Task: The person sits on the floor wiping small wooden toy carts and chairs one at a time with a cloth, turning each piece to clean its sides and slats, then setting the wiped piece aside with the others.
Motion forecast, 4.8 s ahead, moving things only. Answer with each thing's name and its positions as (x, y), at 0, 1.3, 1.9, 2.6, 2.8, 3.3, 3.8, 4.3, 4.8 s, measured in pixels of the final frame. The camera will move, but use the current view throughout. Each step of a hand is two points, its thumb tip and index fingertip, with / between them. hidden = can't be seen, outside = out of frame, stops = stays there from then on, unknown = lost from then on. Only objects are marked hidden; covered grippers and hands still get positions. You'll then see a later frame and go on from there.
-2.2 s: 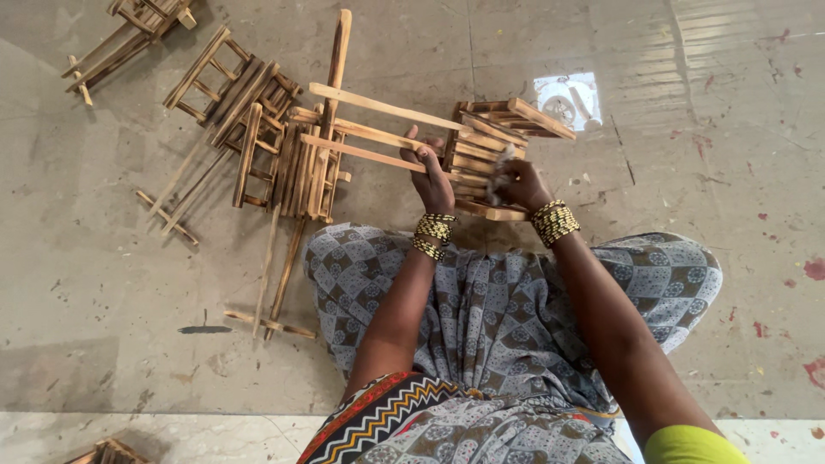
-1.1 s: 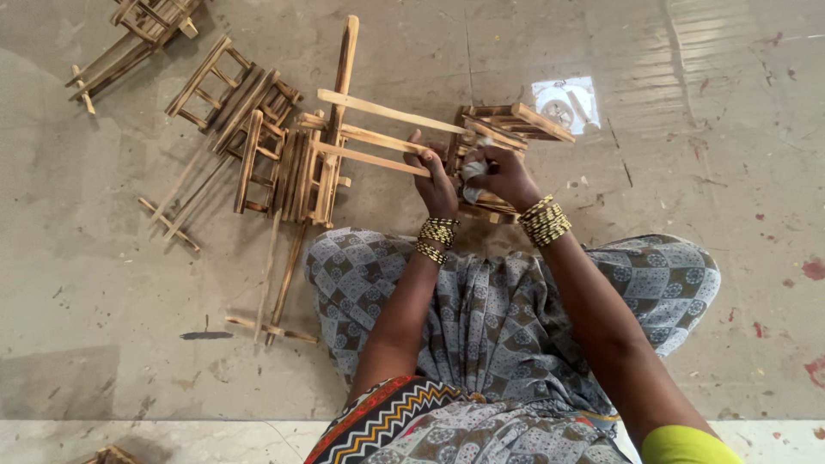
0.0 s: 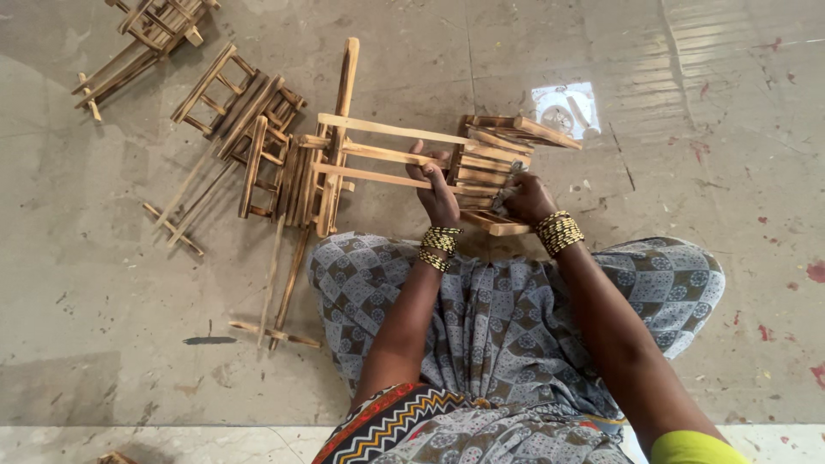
grey-white wiping cloth: (508, 187) (498, 215) (495, 192) (506, 213) (510, 212) (510, 207) (522, 211) (505, 213) (529, 159)
left hand: (424, 163)/(419, 141) (409, 158)/(401, 141) (410, 159)/(400, 142) (411, 157)/(400, 140) (411, 157)/(400, 141) (410, 159)/(399, 142) (411, 159)/(401, 143) (410, 158)/(398, 142) (418, 140)/(397, 121)
right hand: (493, 189)/(498, 187) (506, 227)/(497, 201) (498, 200)/(487, 171) (506, 220)/(486, 201) (511, 222)/(493, 198) (517, 218)/(498, 191) (525, 216)/(511, 194) (505, 222)/(494, 202) (526, 156)/(539, 144)

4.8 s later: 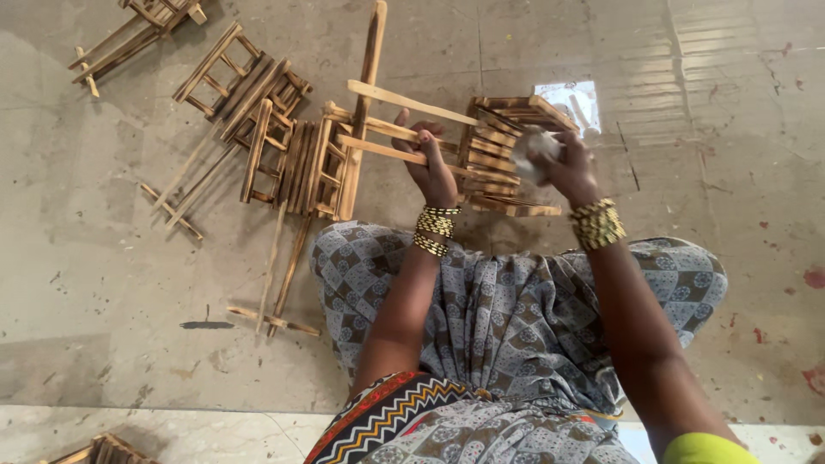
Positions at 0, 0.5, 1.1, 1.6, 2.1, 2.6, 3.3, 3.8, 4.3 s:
wooden toy cart: (464, 147) (470, 153) (467, 152) (462, 144) (471, 142) (463, 144) (461, 142) (466, 129) (471, 131)
grey-white wiping cloth: (534, 155) (517, 146) (492, 152) (487, 136) (460, 164) (451, 96) (454, 104) (440, 102) (477, 161)
left hand: (426, 131)/(404, 111) (433, 146)/(414, 124) (430, 144)/(411, 125) (443, 140)/(401, 116) (422, 130)/(423, 106) (445, 149)/(440, 128) (441, 150)/(437, 126) (421, 113)/(373, 76) (410, 122)/(366, 66)
right hand: (531, 152)/(545, 140) (512, 148)/(518, 143) (482, 159)/(492, 151) (488, 144)/(496, 130) (472, 184)/(468, 162) (461, 130)/(473, 96) (458, 127)/(465, 100) (441, 125)/(444, 96) (473, 165)/(480, 160)

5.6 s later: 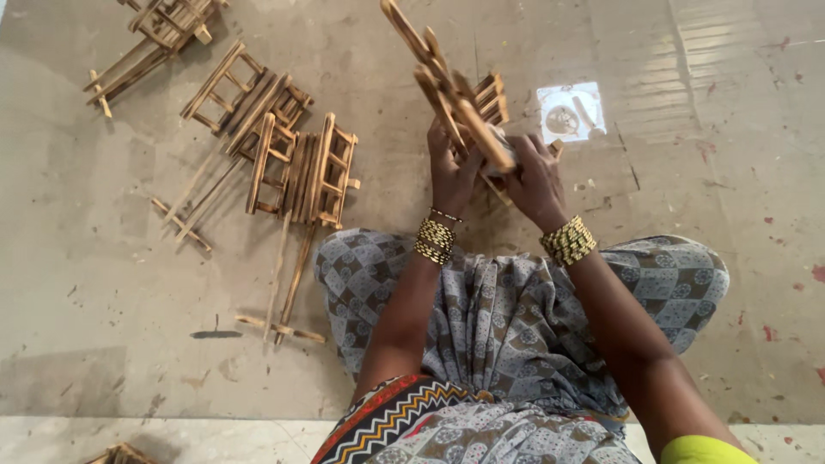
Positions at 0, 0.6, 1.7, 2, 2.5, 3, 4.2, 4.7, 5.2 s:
wooden toy cart: (480, 122) (498, 126) (446, 129) (455, 127) (458, 134) (465, 135) (459, 122) (452, 129) (453, 130)
grey-white wiping cloth: (500, 144) (519, 140) (468, 83) (456, 149) (463, 64) (500, 116) (467, 167) (471, 165) (485, 155)
left hand: (486, 139)/(466, 119) (516, 118)/(487, 86) (400, 85)/(422, 47) (453, 111)/(447, 82) (464, 105)/(430, 65) (494, 114)/(472, 67) (487, 102)/(470, 76) (480, 114)/(470, 93) (478, 108)/(469, 91)
right hand: (503, 163)/(507, 141) (522, 146)/(531, 122) (462, 124)/(481, 91) (450, 170)/(456, 146) (470, 95)/(471, 67) (512, 127)/(506, 103) (466, 192)/(462, 174) (480, 169)/(483, 141) (487, 159)/(492, 134)

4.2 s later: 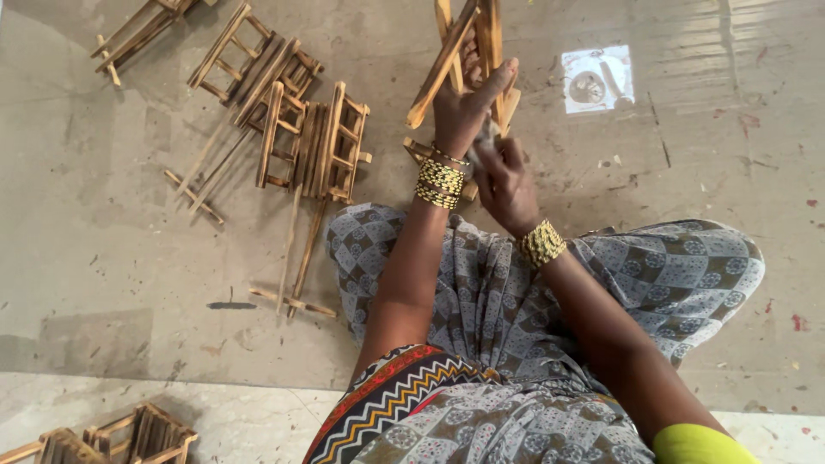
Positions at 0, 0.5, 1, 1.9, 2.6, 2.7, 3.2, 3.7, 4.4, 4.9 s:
wooden toy cart: (477, 93) (469, 100) (470, 102) (467, 104) (472, 104) (473, 102) (475, 100) (478, 102) (471, 103) (467, 106)
grey-white wiping cloth: (483, 142) (489, 139) (504, 128) (509, 108) (516, 98) (512, 108) (516, 116) (481, 173) (483, 177) (502, 132)
left hand: (508, 71)/(491, 41) (500, 84)/(490, 61) (498, 77)/(489, 59) (500, 76)/(493, 62) (501, 95)/(483, 61) (505, 83)/(497, 69) (505, 80)/(489, 58) (513, 73)/(498, 54) (496, 72)/(482, 49) (490, 78)/(469, 52)
right hand: (482, 168)/(478, 149) (498, 144)/(502, 113) (505, 133)/(512, 105) (500, 127)/(517, 91) (516, 109)/(521, 96) (508, 120)/(507, 112) (514, 125)/(516, 114) (481, 179)/(484, 156) (489, 181)/(494, 161) (496, 145)/(499, 135)

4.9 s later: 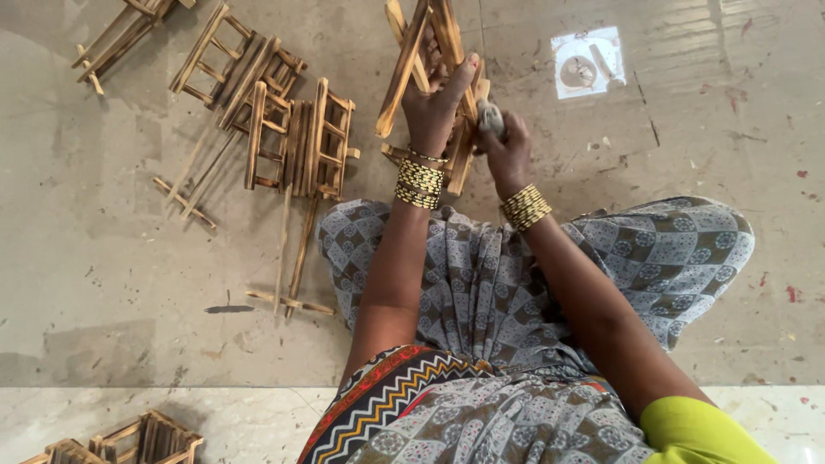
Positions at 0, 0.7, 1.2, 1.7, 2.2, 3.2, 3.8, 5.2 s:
wooden toy cart: (451, 95) (453, 88) (459, 90) (454, 88) (463, 84) (471, 100) (471, 95) (519, 90)
grey-white wiping cloth: (490, 120) (481, 92) (486, 125) (475, 14) (491, 129) (501, 76) (513, 79) (591, 4)
left hand: (473, 65)/(450, 40) (462, 60)/(457, 49) (429, 62)/(446, 76) (415, 58)/(438, 43) (440, 60)/(448, 46) (466, 67)/(408, 37) (419, 36)/outside (494, 13)/outside
right hand: (484, 133)/(488, 123) (498, 87)/(486, 81) (486, 121)/(487, 110) (465, 10)/(479, 6) (483, 127)/(488, 113) (495, 88)/(503, 57) (497, 86)/(505, 67) outside

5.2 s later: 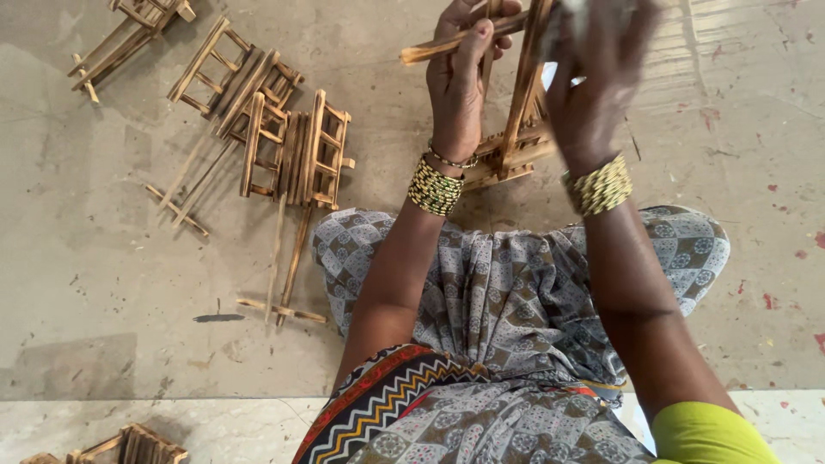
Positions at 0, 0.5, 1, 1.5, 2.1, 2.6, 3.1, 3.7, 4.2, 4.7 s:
wooden toy cart: (509, 103) (509, 96) (518, 99) (527, 107) (523, 109) (525, 97) (515, 98) (529, 80) (500, 112) (504, 130)
grey-white wiping cloth: (575, 26) (641, 11) (459, 59) (481, 53) (563, 114) (583, 49) (550, 98) (564, 78) (469, 129) (473, 145)
left hand: (485, 32)/(495, 8) (489, 34)/(495, 1) (406, 59)/(482, 21) (416, 59)/(511, 24) (568, 96)/(520, 30) (546, 73)/(533, 53) (555, 69)/(536, 43) (511, 60)/(480, 19) (460, 121)/(436, 96) (448, 121)/(460, 127)
right hand: (578, 12)/outside outside (452, 80)/(460, 39) (472, 84)/(476, 53) (544, 103)/(550, 95) (574, 71)/(590, 37) (562, 87)/(563, 61) (553, 75)/(567, 70) (473, 132)/(476, 122) (471, 143)/(473, 125)

